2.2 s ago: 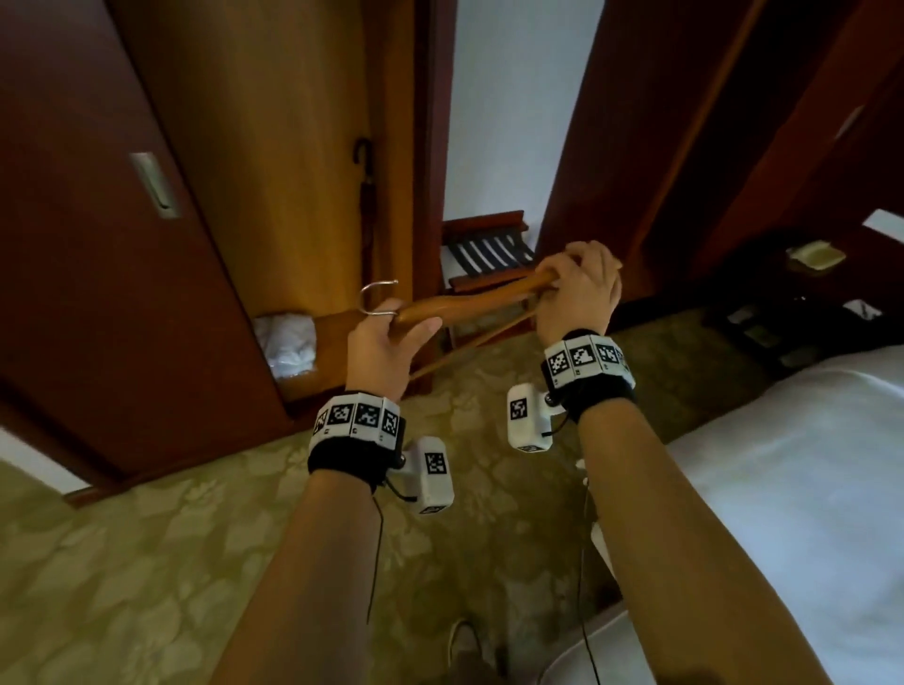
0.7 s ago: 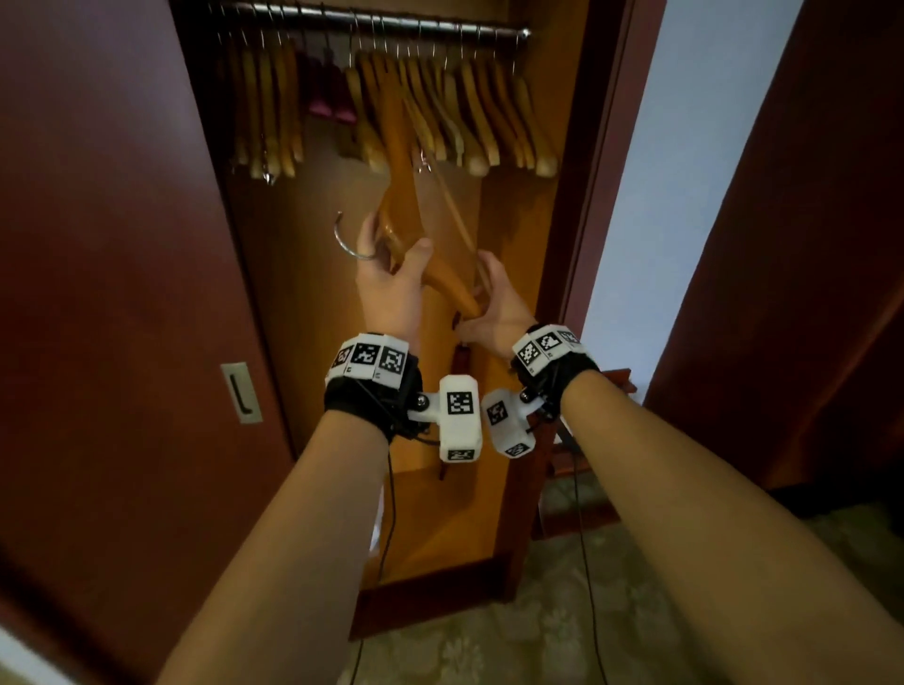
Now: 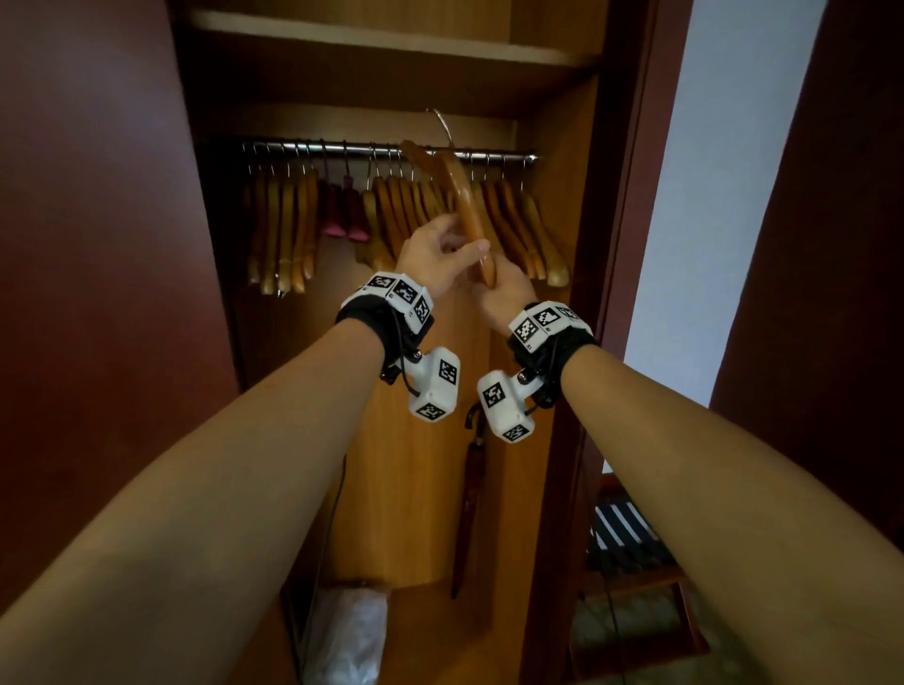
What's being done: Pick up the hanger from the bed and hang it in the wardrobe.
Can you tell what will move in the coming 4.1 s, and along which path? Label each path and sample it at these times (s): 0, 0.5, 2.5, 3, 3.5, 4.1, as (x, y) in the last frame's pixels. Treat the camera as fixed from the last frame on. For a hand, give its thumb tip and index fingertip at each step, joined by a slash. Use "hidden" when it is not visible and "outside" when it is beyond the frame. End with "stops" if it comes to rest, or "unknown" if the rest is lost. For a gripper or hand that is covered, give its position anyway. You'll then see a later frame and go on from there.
orange-brown wooden hanger: (463, 205) (545, 185) hidden hidden (477, 195) (477, 198)
left hand: (486, 241)/(473, 228) (501, 210)/(508, 206) unknown
right hand: (479, 286)/(468, 263) (538, 218)/(537, 234) unknown

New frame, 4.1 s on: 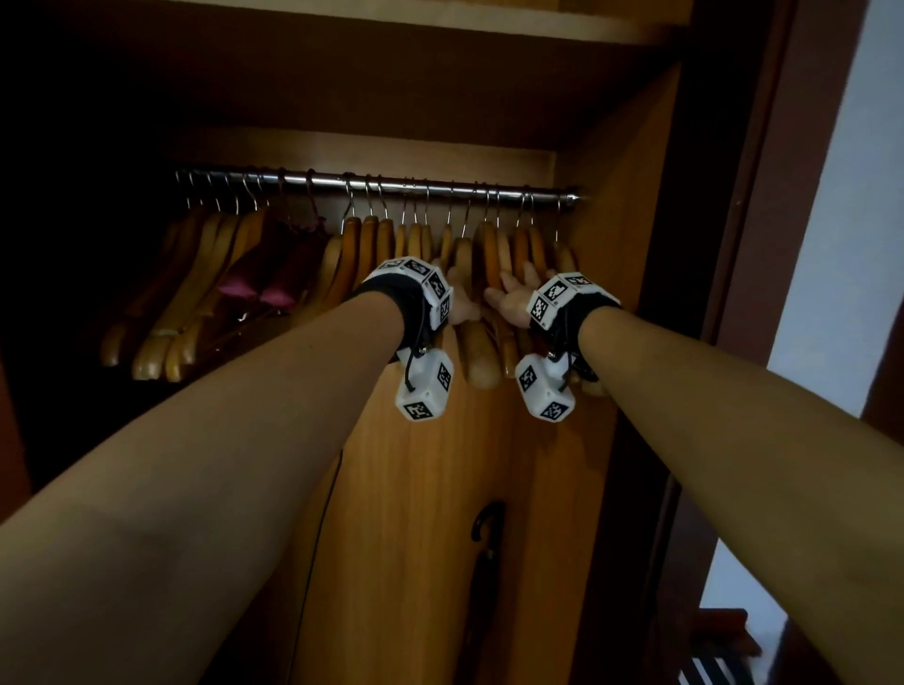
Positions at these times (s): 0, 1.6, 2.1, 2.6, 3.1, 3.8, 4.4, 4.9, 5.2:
thick pale wooden hanger: (466, 290) (466, 290) (454, 269) (448, 260) (451, 268) (479, 307) (619, 394) (673, 260) (616, 219)
left hand: (477, 313)/(460, 265) (462, 310)/(449, 311) (441, 307)/(437, 305) (436, 309)/(432, 301) (438, 307)/(441, 307) (487, 338)/(486, 323) (580, 448)/(463, 345) (749, 325)/(525, 237) (653, 299)/(503, 256)
right hand: (488, 291)/(507, 267) (483, 305)/(478, 277) (440, 323)/(471, 307) (454, 276)/(473, 262) (464, 312)/(471, 303) (506, 317)/(547, 351) outside outside (817, 403)/outside

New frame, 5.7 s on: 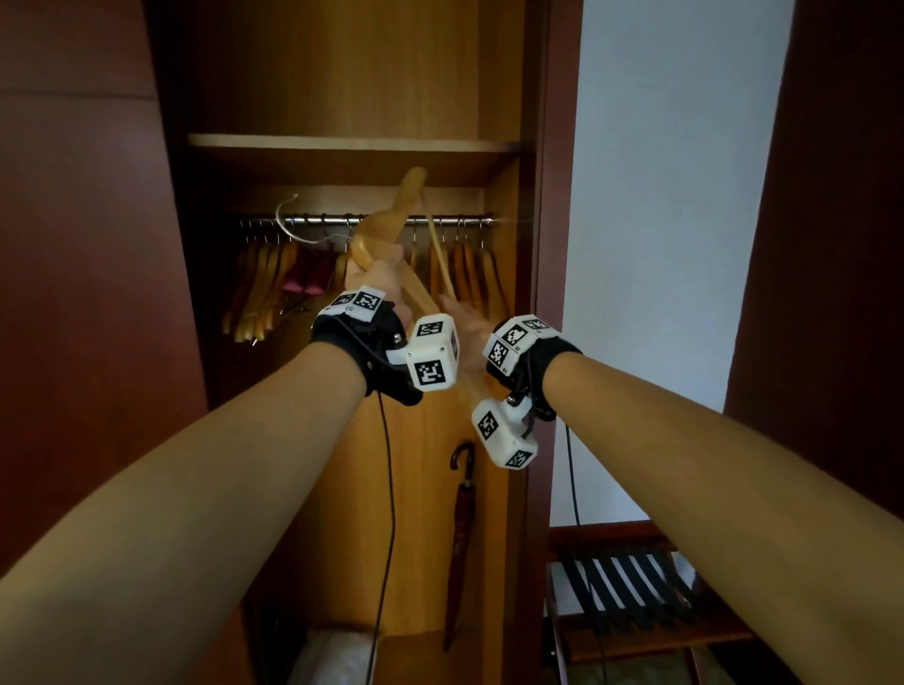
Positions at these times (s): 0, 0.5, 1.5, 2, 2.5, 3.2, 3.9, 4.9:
thick pale wooden hanger: (390, 243) (438, 265) (437, 257) (433, 251) (436, 255) (434, 265) (432, 274) (428, 271)
left hand: (401, 253)/(385, 250) (411, 256)/(410, 253) (385, 265)/(387, 263) (406, 261)/(408, 259) (424, 279)/(424, 270) (414, 299)/(410, 290) (408, 291)/(407, 280) (391, 282)/(397, 273)
right hand: (443, 349)/(447, 296) (438, 337)/(444, 318) (398, 286)/(417, 293) (408, 274)/(421, 282) (422, 278)/(429, 285) (405, 288)/(417, 299) (408, 285)/(415, 296) (395, 292)/(399, 298)

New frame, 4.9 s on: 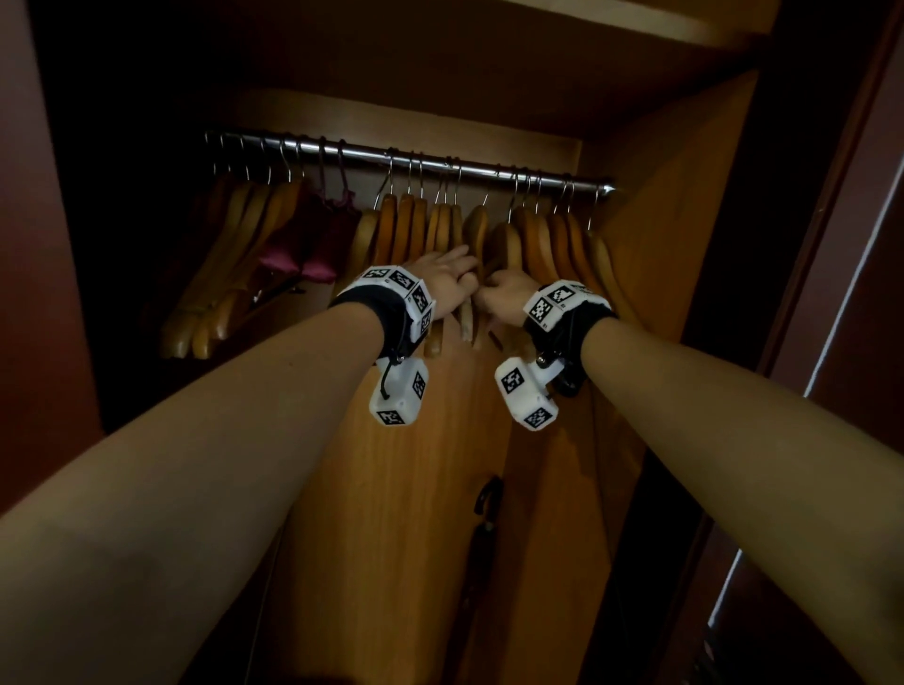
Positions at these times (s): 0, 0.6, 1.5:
slim light wooden hanger: (476, 243) (487, 244) (502, 256)
wooden hanger with metal clips: (456, 230) (456, 230) (501, 236)
left hand: (473, 274)/(476, 258) (509, 285)/(492, 261) (523, 225)/(520, 235)
right hand: (477, 290)/(478, 301) (495, 303)/(504, 309) (525, 296)/(522, 284)

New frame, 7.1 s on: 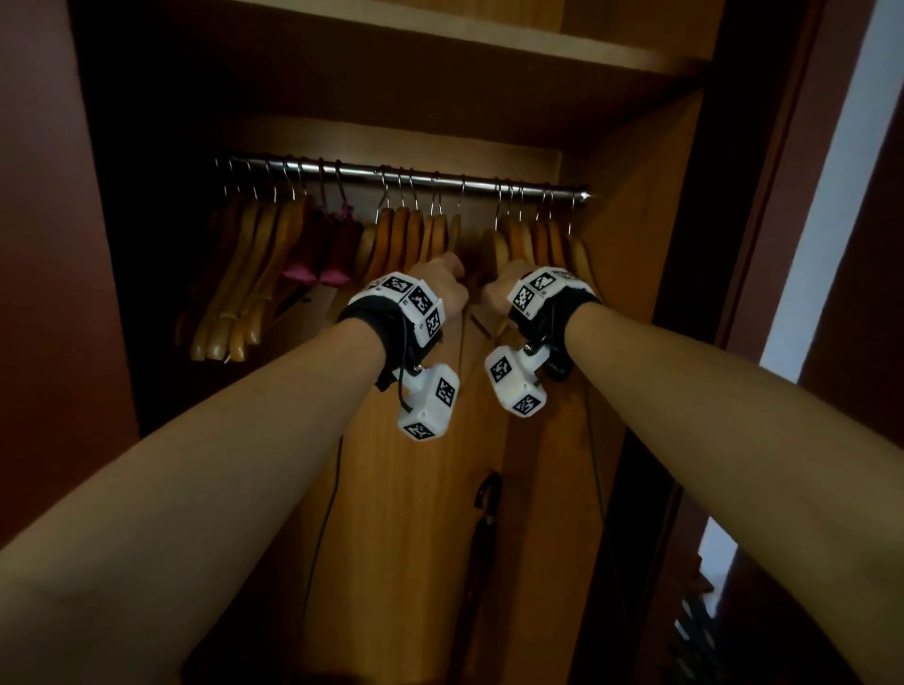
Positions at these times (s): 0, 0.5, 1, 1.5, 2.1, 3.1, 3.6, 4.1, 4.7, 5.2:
slim light wooden hanger: (480, 275) (544, 320) (601, 420) (622, 493) (479, 596) (336, 625) (477, 414) (622, 322) (569, 268) (504, 235)
wooden hanger with metal clips: (453, 243) (470, 265) stops
left hand: (458, 292)/(463, 272) (522, 300)/(528, 257) (572, 421)/(490, 382) (549, 523)/(508, 510) outside outside/(357, 666) (503, 506)/(498, 461) (547, 409)/(563, 394) (488, 306)/(504, 296) (487, 280)/(487, 243)
right hand: (493, 299)/(489, 294) (569, 303)/(580, 304) (710, 403)/(699, 372) (883, 530)/(867, 472) outside outside/(534, 657) (533, 582)/(549, 496) (626, 414)/(598, 422) (556, 313)/(544, 333) (510, 265)/(507, 279)

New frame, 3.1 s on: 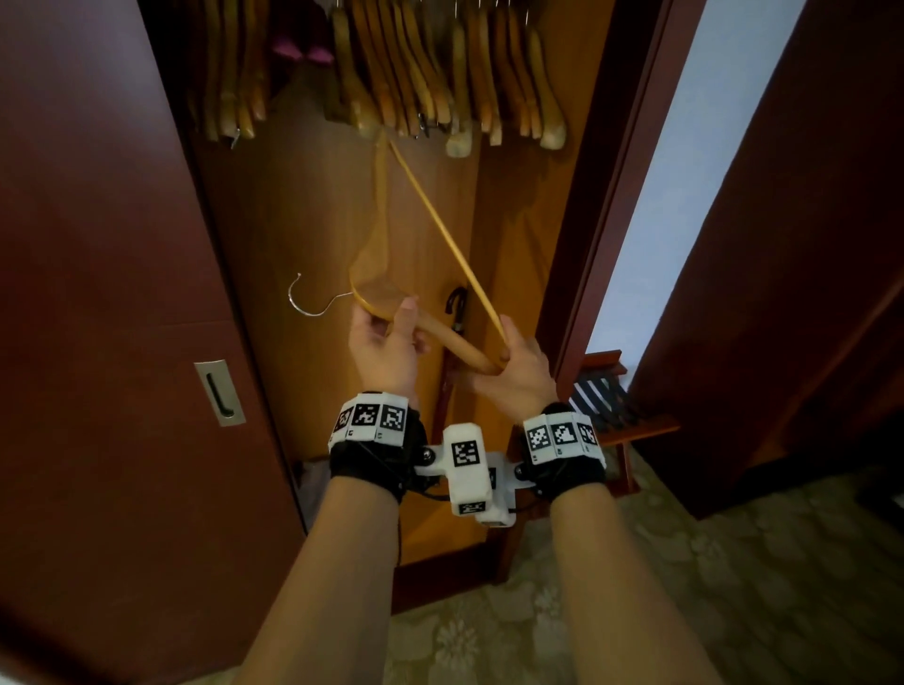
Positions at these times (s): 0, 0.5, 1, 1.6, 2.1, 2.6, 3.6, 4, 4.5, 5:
slim light wooden hanger: (384, 275) (464, 130) (561, 62) (526, 35) (470, 12) (446, 37) (422, 19) (422, 19) hidden hidden
wooden hanger with metal clips: (439, 68) (439, 68) (439, 68) (439, 68) (439, 68) (439, 68) (409, 39) (408, 25) (415, 32) (428, 29)
left hand: (411, 305)/(400, 294) (483, 181)/(479, 159) (509, 136)/(520, 124) (463, 73)/(475, 61) (457, 63)/(454, 26) (430, 83)/(428, 61) (407, 82)/(404, 56) (406, 79)/(405, 56) (407, 78)/(405, 57) (416, 82)/(414, 71)
right hand: (455, 371)/(500, 310) (499, 254)/(509, 208) (560, 135)/(542, 154) (516, 79)/(506, 102) (476, 46)/(473, 62) (441, 60)/(456, 56) (404, 76)/(416, 76) (413, 67)/(417, 70) (422, 88)/(422, 96) (456, 97)/(458, 94)

